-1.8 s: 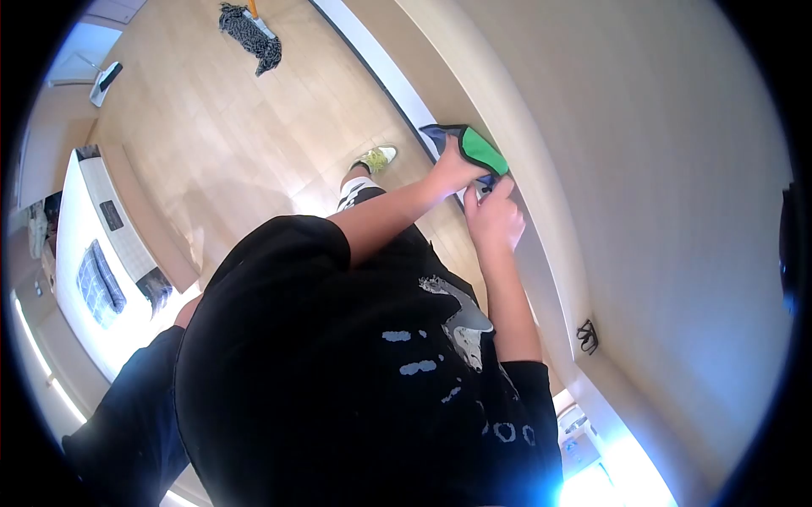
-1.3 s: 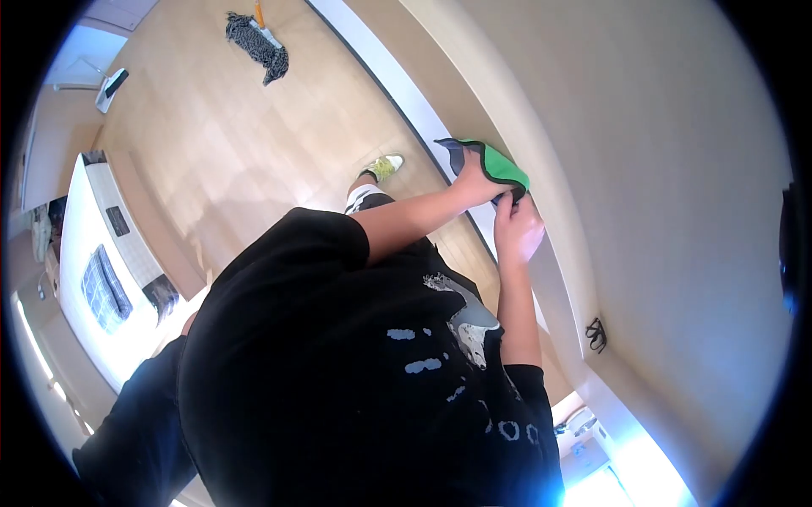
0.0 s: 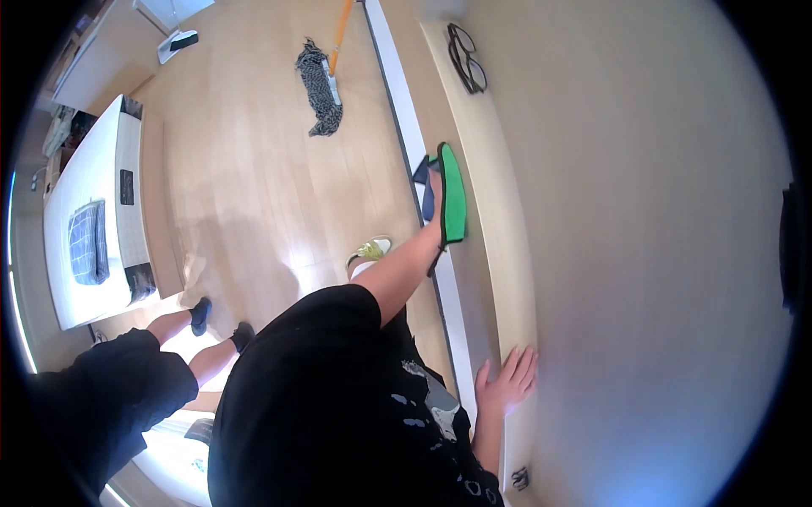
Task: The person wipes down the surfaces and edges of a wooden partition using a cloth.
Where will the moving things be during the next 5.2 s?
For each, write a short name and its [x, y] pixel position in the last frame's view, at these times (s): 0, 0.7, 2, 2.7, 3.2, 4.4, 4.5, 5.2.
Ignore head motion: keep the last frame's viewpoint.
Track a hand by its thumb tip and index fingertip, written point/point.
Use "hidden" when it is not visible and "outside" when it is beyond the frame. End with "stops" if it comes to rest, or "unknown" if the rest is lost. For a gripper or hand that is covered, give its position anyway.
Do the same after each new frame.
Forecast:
green and dark gray cleaning cloth: [447, 194] [410, 78] outside [396, 2] outside outside hidden hidden
left hand: [461, 178]/[452, 164] [420, 60]/[415, 56] outside outside outside outside unknown
right hand: [493, 362]/[518, 347] [499, 357]/[520, 349] [674, 87]/[735, 83] [690, 113]/[751, 115] [691, 123]/[749, 124] [700, 125]/[758, 120] [700, 133]/[755, 127] [696, 150]/[749, 144]

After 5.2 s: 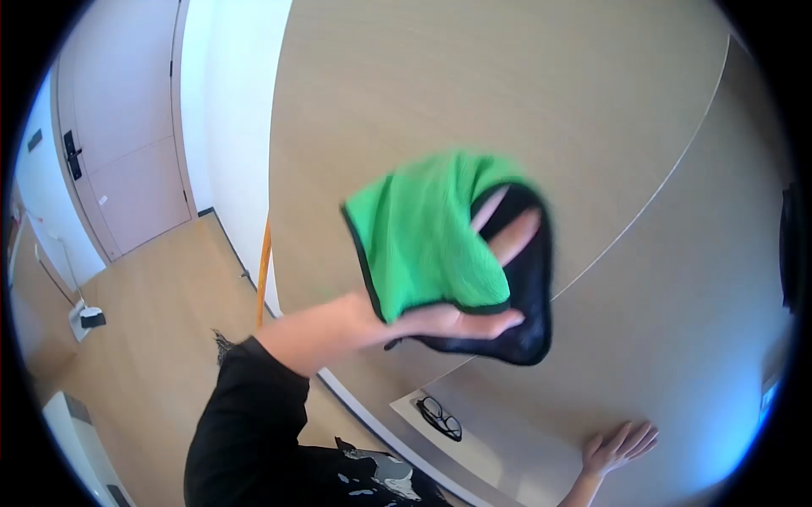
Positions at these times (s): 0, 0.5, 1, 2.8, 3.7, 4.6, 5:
green and dark gray cleaning cloth: [450, 251] [326, 69] [627, 41] hidden hidden hidden hidden
left hand: [505, 311]/[513, 202] [344, 38]/[322, 4] [689, 110]/outside unknown
right hand: [604, 435]/[633, 421] [604, 439]/[633, 424] [601, 434]/[627, 418] [595, 475]/[614, 457] unknown

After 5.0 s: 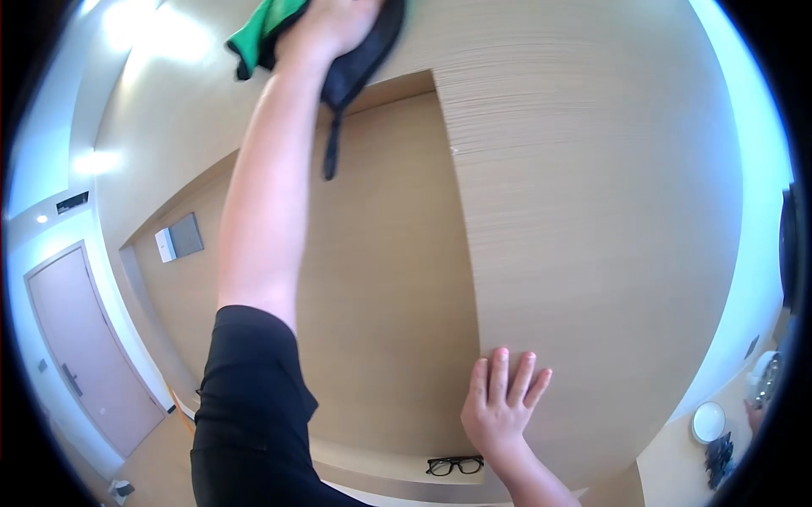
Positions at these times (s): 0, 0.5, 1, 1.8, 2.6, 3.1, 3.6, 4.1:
green and dark gray cleaning cloth: [324, 35] [581, 21] [282, 33] [143, 225] [306, 214] [411, 268] [297, 317] [448, 347]
left hand: outside [628, 26]/outside outside [149, 193]/[136, 180] [344, 179]/[306, 140] [452, 276]/[428, 215] [316, 296]/[282, 277] [482, 341]/[469, 299]
right hand: [487, 380]/[484, 362] [501, 397]/[497, 379] [507, 398]/[512, 377] [506, 391]/[523, 365] [502, 397]/[517, 371] [511, 407]/[524, 382] [595, 391]/[615, 354] [597, 391]/[618, 353]

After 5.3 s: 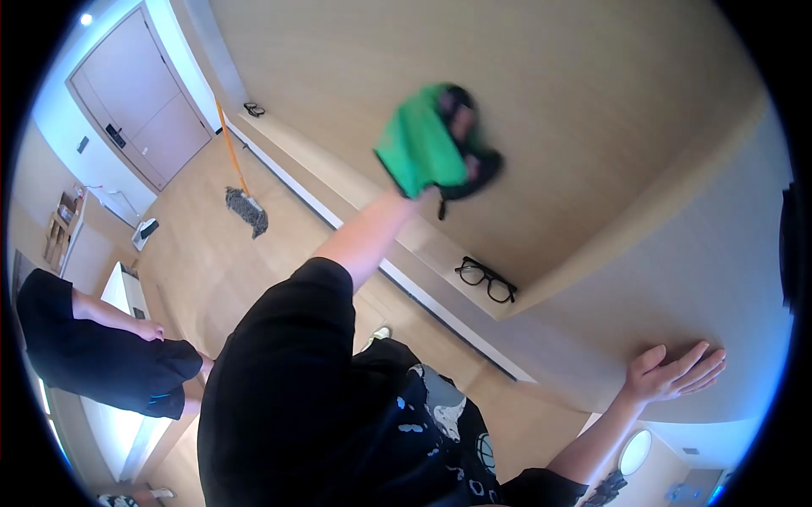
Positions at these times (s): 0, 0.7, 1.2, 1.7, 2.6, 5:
green and dark gray cleaning cloth: [438, 142] [516, 212] [397, 150] [444, 174] [475, 215] [287, 126]
left hand: [466, 152]/[478, 116] [547, 237]/[557, 197] [424, 154]/[406, 123] [484, 189]/[453, 147] [492, 252]/[518, 224] [293, 108]/[282, 109]
right hand: [668, 348]/[708, 336] [664, 343]/[704, 333] [666, 342]/[706, 336] [666, 341]/[703, 332] [667, 340]/[701, 334] [658, 215]/[697, 246]

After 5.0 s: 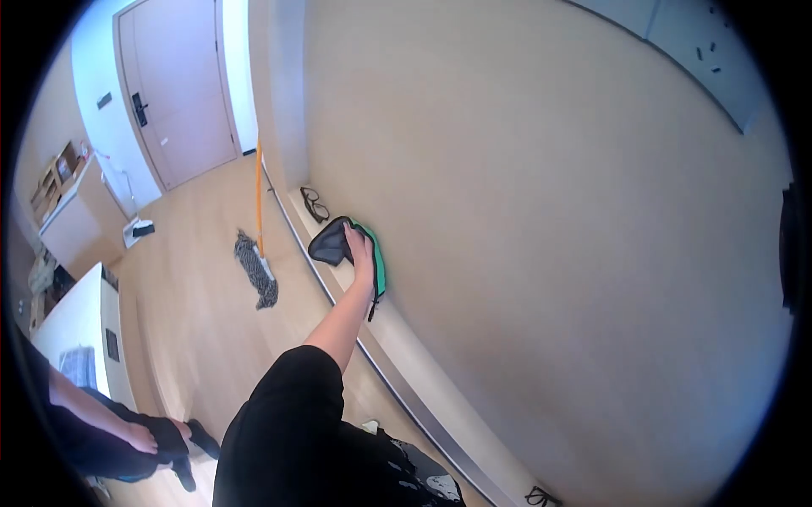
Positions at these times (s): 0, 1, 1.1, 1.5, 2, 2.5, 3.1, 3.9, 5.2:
green and dark gray cleaning cloth: [351, 253] [546, 110] [630, 167] [710, 404] [582, 155] [347, 89] [596, 313] [456, 255] [575, 441]
left hand: [367, 233]/[349, 221] [600, 149]/[557, 27] [670, 235]/[657, 86] unknown

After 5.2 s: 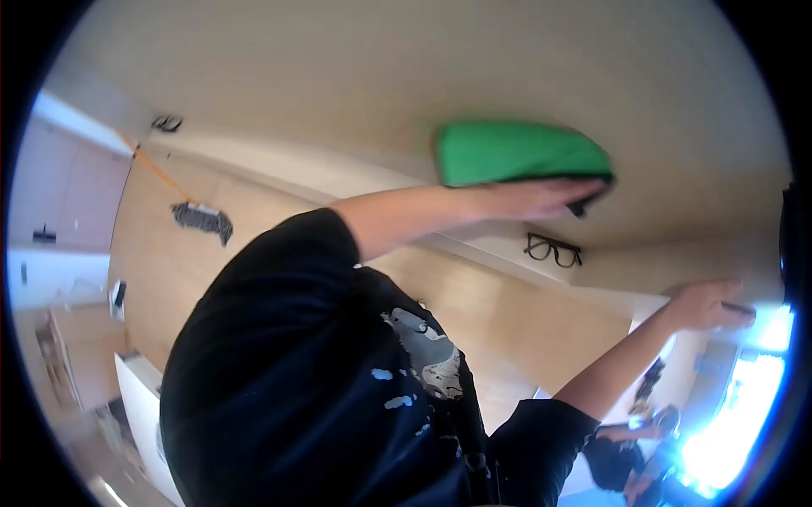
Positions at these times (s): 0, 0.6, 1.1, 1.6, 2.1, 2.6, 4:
green and dark gray cleaning cloth: [524, 158] [288, 87] [159, 89] [150, 107] [158, 113] hidden hidden
left hand: [561, 223]/[593, 184] [355, 92]/[298, 41] [171, 68]/[141, 67] [153, 90]/[143, 93] [157, 100]/[145, 101] unknown
right hand: [737, 274]/[750, 310] [735, 278]/[743, 299] [508, 93]/[577, 97] [331, 11]/outside [331, 9]/outside [350, 15]/outside [345, 12]/outside

